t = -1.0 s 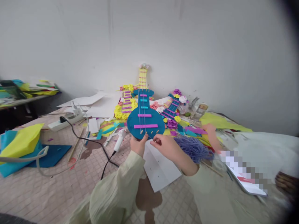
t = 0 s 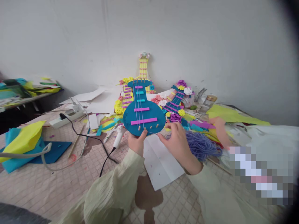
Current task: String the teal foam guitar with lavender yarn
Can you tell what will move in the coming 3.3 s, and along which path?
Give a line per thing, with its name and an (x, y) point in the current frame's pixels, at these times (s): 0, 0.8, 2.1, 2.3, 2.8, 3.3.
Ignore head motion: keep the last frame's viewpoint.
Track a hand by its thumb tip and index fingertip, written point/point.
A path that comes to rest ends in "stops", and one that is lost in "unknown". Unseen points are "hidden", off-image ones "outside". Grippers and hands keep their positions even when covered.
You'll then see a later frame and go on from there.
teal foam guitar: (143, 111) (157, 113) (166, 122) (168, 122) (173, 123) (176, 128)
lavender yarn bundle: (201, 146) (194, 147) (195, 149) (198, 147) (199, 148) (202, 145)
left hand: (146, 129)/(139, 126) (157, 136)/(150, 129) (163, 142)/(157, 134) (165, 143)/(158, 135) (167, 145)/(161, 137) (161, 143)/(158, 137)
right hand: (159, 134)/(164, 129) (168, 127)/(170, 130) (169, 130)/(173, 133) (169, 128)/(171, 132) (172, 126)/(174, 128) (185, 119)/(187, 122)

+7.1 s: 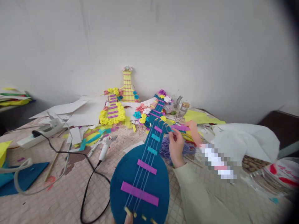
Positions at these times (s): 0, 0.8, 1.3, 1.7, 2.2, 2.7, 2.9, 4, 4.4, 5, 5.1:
teal foam guitar: hidden hidden (155, 202) (153, 199) (152, 201) (151, 199) (151, 199) hidden (147, 177) (151, 189) (151, 189)
lavender yarn bundle: (177, 148) (181, 147) (178, 149) (178, 148) (178, 148) (175, 149) (173, 149) (180, 176) (179, 174) stops
right hand: (171, 132)/(170, 131) (166, 137)/(168, 145) (158, 142)/(160, 151) (159, 143)/(160, 151) (158, 144)/(159, 154) (155, 157)/(155, 162) (154, 162)/(154, 165) (178, 204)/(173, 195) (179, 201)/(175, 205) (175, 199)/(174, 207) (177, 197)/(177, 205)

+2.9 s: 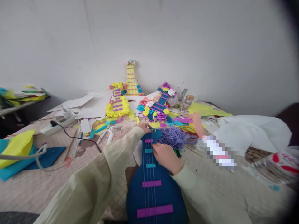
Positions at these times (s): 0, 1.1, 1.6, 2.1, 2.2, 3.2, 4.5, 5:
teal foam guitar: (152, 180) hidden (149, 163) (151, 170) stops
lavender yarn bundle: (173, 138) (178, 161) (176, 158) (179, 159) (178, 158) (178, 143) (162, 143) (171, 139)
right hand: (155, 149)/(155, 151) (175, 183)/(171, 176) (175, 179)/(172, 183) (172, 178)/(172, 186) (174, 177)/(174, 184) (181, 141)/(179, 133) (166, 142)/(160, 135) (178, 142)/(175, 134)

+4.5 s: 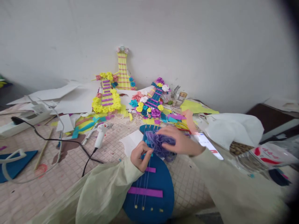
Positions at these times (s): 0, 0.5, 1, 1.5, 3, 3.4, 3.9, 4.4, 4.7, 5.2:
teal foam guitar: (149, 172) (149, 172) (149, 172) (149, 172) (149, 172) (149, 172) (146, 180) (148, 157) (143, 147) (139, 144)
lavender yarn bundle: (162, 143) (167, 137) (183, 120) (180, 123) (189, 153) (189, 154) (190, 155) (196, 165) (197, 165) (192, 188)
left hand: (150, 152)/(152, 154) (148, 154)/(149, 156) (150, 155)/(150, 159) (160, 163)/(159, 167) (161, 167)/(166, 162) (117, 190)/(119, 172) outside/(143, 209) (151, 214)/(143, 185) (151, 192)/(138, 167) (151, 182)/(133, 162)
right hand: (164, 141)/(158, 133) (174, 139)/(171, 131) (192, 113)/(187, 111) (187, 116)/(183, 114) (155, 193)/(156, 176) (162, 192)/(157, 175) (167, 197)/(158, 180) (180, 190)/(172, 175) (173, 189)/(166, 176) (169, 202)/(161, 192)

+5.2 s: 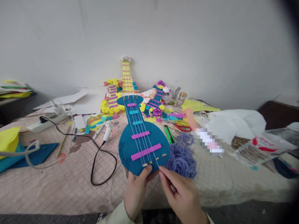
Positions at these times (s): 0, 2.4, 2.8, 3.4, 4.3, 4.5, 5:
teal foam guitar: (141, 136) hidden hidden (147, 137) stops
lavender yarn bundle: (181, 161) (181, 149) (181, 152) (179, 145) (178, 146) (176, 146) (174, 152)
right hand: (165, 176)/(158, 168) (165, 159)/(164, 162) (157, 153)/(164, 155) (144, 145)/(152, 147) (149, 146)/(152, 146) (152, 146)/(152, 145) (168, 147)/(166, 145)

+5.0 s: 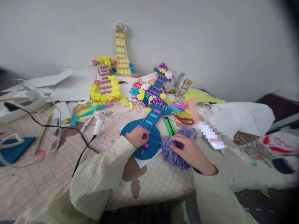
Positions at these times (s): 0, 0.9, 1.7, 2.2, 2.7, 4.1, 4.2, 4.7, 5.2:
lavender yarn bundle: (177, 151) (175, 145) (166, 132) (169, 125) (164, 126) (166, 126) (165, 125) (167, 127) (167, 127)
left hand: (146, 140)/(148, 143) (146, 141)/(147, 143) (145, 141)/(148, 143) (145, 141)/(148, 142) (145, 141)/(148, 142) (160, 131)/(159, 135) (160, 130)/(159, 134) (159, 129)/(158, 132) (159, 129)/(159, 132)
right hand: (170, 144)/(167, 141) (180, 147)/(176, 139) (172, 124)/(170, 120) (171, 128)/(166, 122) (159, 133)/(155, 125) (164, 124)/(163, 126) (166, 122)/(166, 124) (161, 129)/(160, 128) (163, 128)/(161, 127)

